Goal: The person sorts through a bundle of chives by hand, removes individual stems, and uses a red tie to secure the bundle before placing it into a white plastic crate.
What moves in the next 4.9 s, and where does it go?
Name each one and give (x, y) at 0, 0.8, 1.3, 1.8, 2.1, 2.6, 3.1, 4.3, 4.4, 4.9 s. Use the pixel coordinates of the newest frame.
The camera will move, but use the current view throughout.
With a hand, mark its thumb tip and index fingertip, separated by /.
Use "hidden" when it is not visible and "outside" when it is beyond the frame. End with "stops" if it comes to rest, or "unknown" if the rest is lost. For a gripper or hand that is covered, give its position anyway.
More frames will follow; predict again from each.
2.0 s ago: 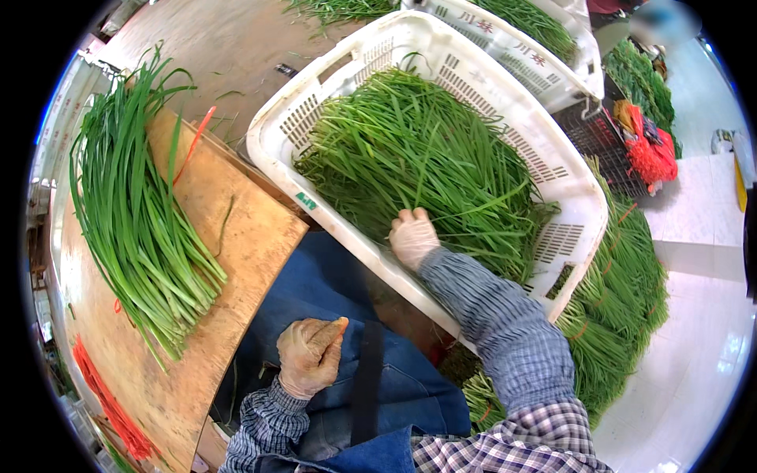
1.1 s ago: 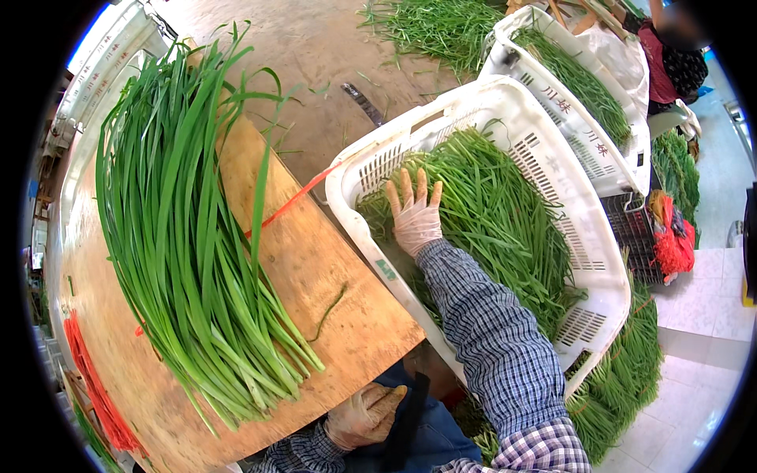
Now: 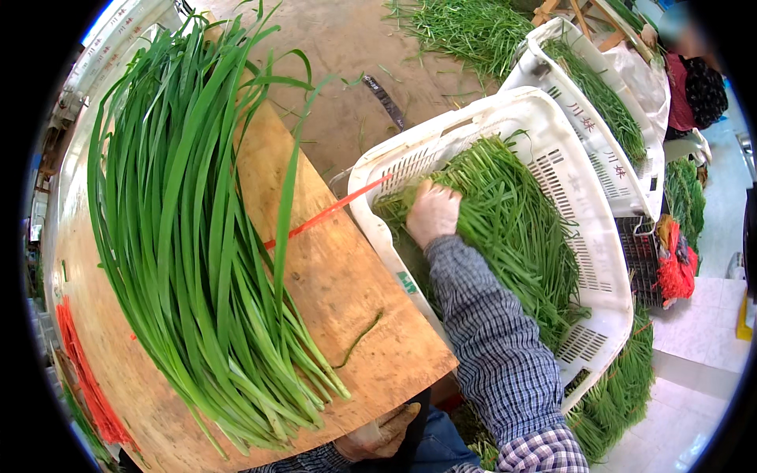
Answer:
bunch of green chives: (455, 242) (454, 245) (524, 272) (502, 393) outside outside outside (193, 461) stops
left hand: (398, 419)/(418, 400) (399, 420)/(417, 403) (434, 298)/(443, 314) (459, 377)/(479, 391) outside outside outside outside/(186, 468) outside outside/(187, 464)
right hand: (421, 204)/(431, 183) (425, 203)/(436, 185) (513, 270)/(550, 232) (464, 448)/(477, 442) outside outside outside outside/(242, 442) outside/(236, 443) outside/(224, 453)

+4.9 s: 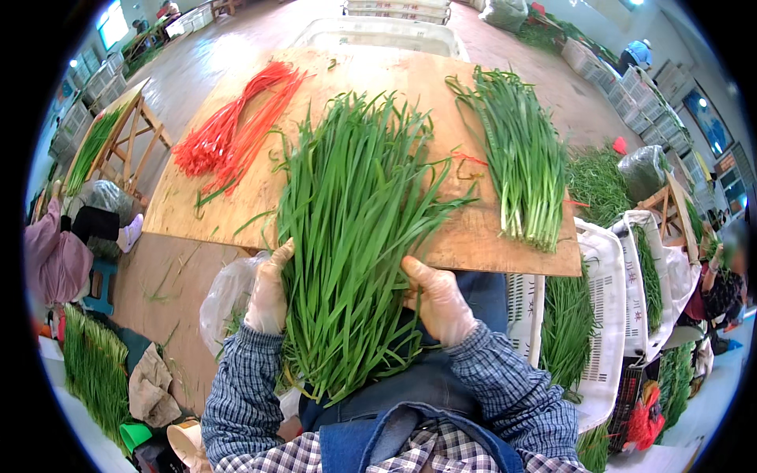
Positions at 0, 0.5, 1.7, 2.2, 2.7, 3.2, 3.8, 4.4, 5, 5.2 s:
bunch of green chives: (351, 242) (350, 206) outside (398, 35) (415, 74) (414, 88) (458, 78) (443, 81) (431, 107) (431, 117)
left hand: (293, 246)/(310, 243) (324, 247)/(319, 214) (406, 21)/outside (383, 51)/(382, 12) (270, 192)/(261, 161) (336, 203)/(335, 188) (302, 269)/(268, 234) (244, 275)/(242, 279) (266, 261)/(271, 261) (255, 281)/(241, 263)
right hand: (410, 260)/(396, 261) (332, 232)/(350, 207) outside outside outside outside outside outside outside outside

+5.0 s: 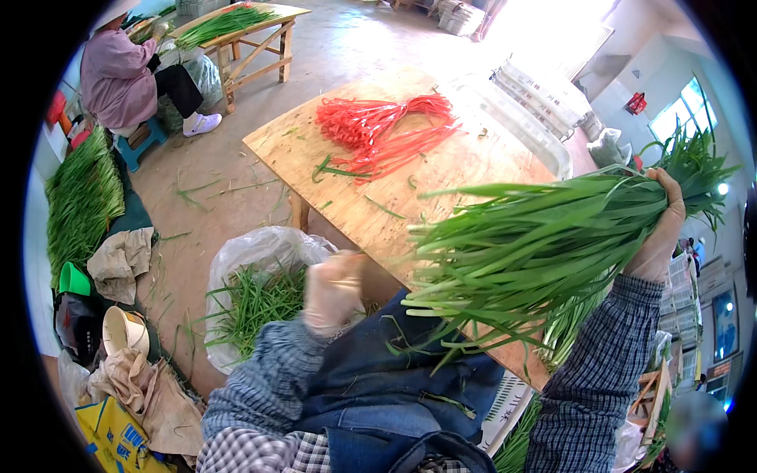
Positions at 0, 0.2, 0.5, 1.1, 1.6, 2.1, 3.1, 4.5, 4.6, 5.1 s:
bunch of green chives: (562, 239) (558, 246) (556, 250) (552, 264) (551, 267) (541, 277) (535, 279) (543, 287) (549, 291) (552, 301)
left hand: (356, 261)/(358, 264) (337, 271)/(332, 248) (366, 275)/(368, 263) (339, 314)/(354, 300) (354, 286)/(355, 280) (391, 278)/(397, 271) (451, 316)/(451, 274) (399, 279)/(408, 283) (375, 282)/(384, 285) (416, 316)/(408, 292)
right hand: (659, 171)/(650, 171) (655, 177)/(647, 178) (656, 178)/(649, 181) (658, 194)/(653, 192) (666, 209)/(659, 203) (657, 223)/(647, 213) (659, 232)/(648, 212) (686, 240)/(677, 213) (688, 243)/(680, 217) (689, 285)/(684, 244)

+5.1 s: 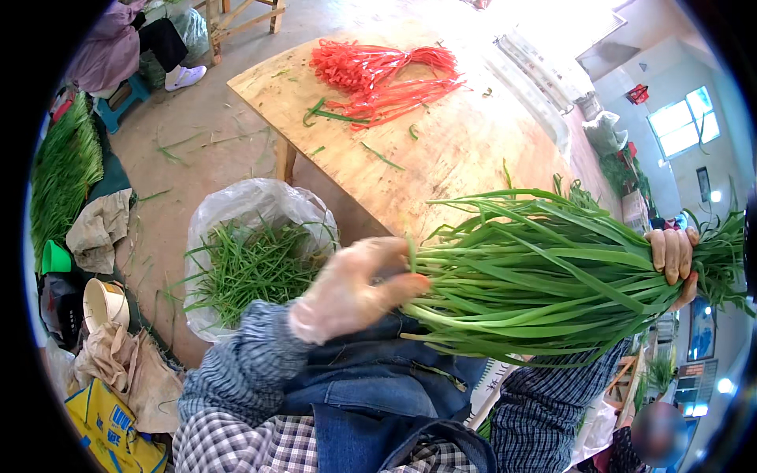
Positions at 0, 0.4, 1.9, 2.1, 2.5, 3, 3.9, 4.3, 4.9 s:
bunch of green chives: (558, 274) (559, 287) (552, 316) (541, 316) (547, 327) (546, 330) (520, 325) (532, 331) (530, 319)
left hand: (416, 282)/(404, 253) (422, 277)/(418, 267) (290, 281)/(289, 262) (377, 290)/(386, 281) (445, 333)/(471, 303) (443, 357)/(479, 319) (321, 346)/(339, 336) (347, 286)/(372, 240) (304, 286)/(311, 258)
right hand: (697, 282)/(696, 241) (697, 296)/(697, 253) (693, 300)/(692, 272) (687, 300)/(685, 270) (693, 316)/(695, 284) (690, 308)/(692, 281) (680, 297)/(680, 266) (688, 303)/(689, 273) (679, 300)/(678, 270)

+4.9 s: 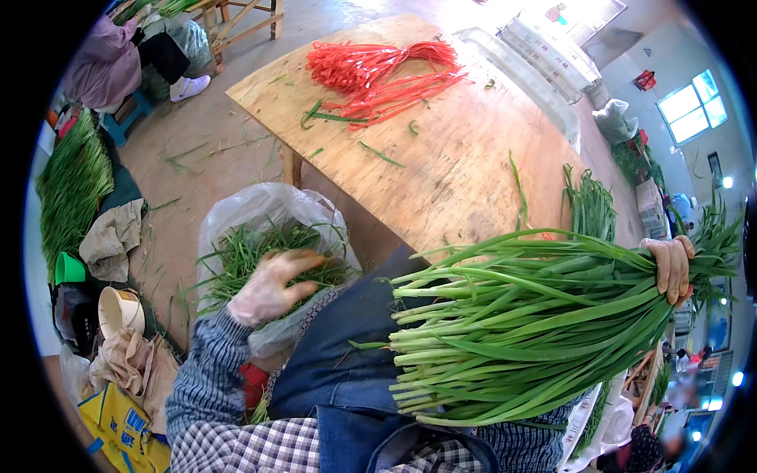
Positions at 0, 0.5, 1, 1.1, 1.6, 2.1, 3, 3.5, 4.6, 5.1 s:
bunch of green chives: (544, 317) (548, 314) (495, 244) (505, 239) (508, 238) (499, 235) (507, 227) (492, 233) (500, 230) (504, 229)
left hand: (317, 285)/(324, 258) (406, 300)/(459, 298) (371, 291)/(384, 299) (336, 282)/(346, 293) (405, 251)/(408, 230) (363, 279)/(367, 276) (422, 279)/(443, 271) (367, 304)/(376, 285) (441, 282)/(467, 265) (447, 278)/(470, 266)
right hand: (696, 295)/(695, 264) (676, 259)/(669, 233) (589, 189)/(582, 191) (590, 190)/(586, 191) (586, 180)/(586, 183) (573, 165)/(571, 170) (573, 170)/(573, 175) stops

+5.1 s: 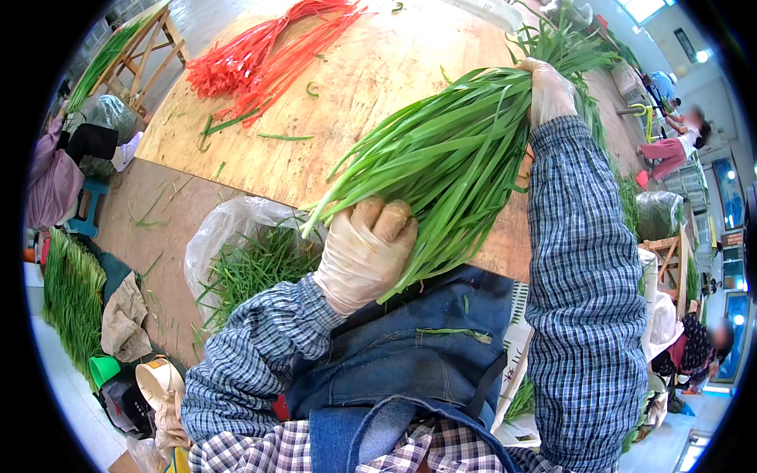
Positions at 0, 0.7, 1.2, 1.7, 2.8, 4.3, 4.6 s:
bunch of green chives: (447, 160) (448, 161) (444, 163) (434, 171) (436, 162) (420, 164) (434, 166)
left hand: (395, 243)/(414, 221) (371, 258)/(404, 226) (387, 243)/(395, 229) (223, 347)/(226, 336) (408, 250)/(422, 224) (218, 330)/(223, 321) (355, 339)/(376, 319)
right hand: (516, 63)/(519, 71) (514, 66)/(516, 71) (514, 70)/(516, 74) (519, 75)/(518, 79) (518, 104)/(523, 101) (517, 96)/(511, 82) (532, 99)/(526, 84)

